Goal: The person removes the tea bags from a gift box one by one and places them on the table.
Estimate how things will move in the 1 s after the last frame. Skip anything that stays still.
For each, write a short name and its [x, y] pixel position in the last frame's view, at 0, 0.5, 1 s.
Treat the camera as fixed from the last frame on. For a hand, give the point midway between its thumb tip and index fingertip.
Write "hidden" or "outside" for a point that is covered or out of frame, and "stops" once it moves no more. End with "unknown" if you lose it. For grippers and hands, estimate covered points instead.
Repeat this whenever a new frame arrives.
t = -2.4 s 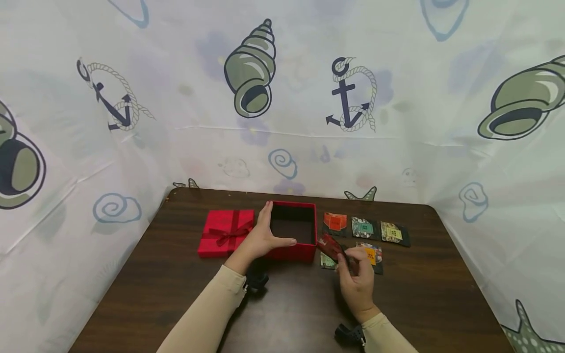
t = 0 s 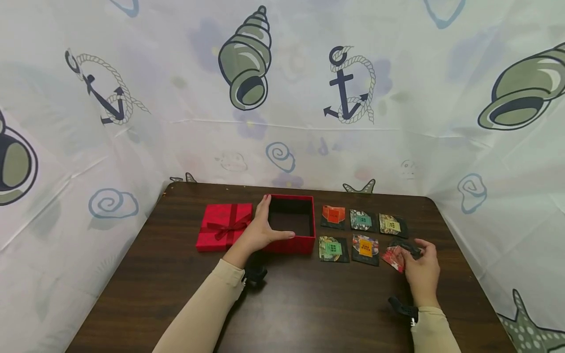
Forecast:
right hand: [402, 245] [396, 249] [390, 249]

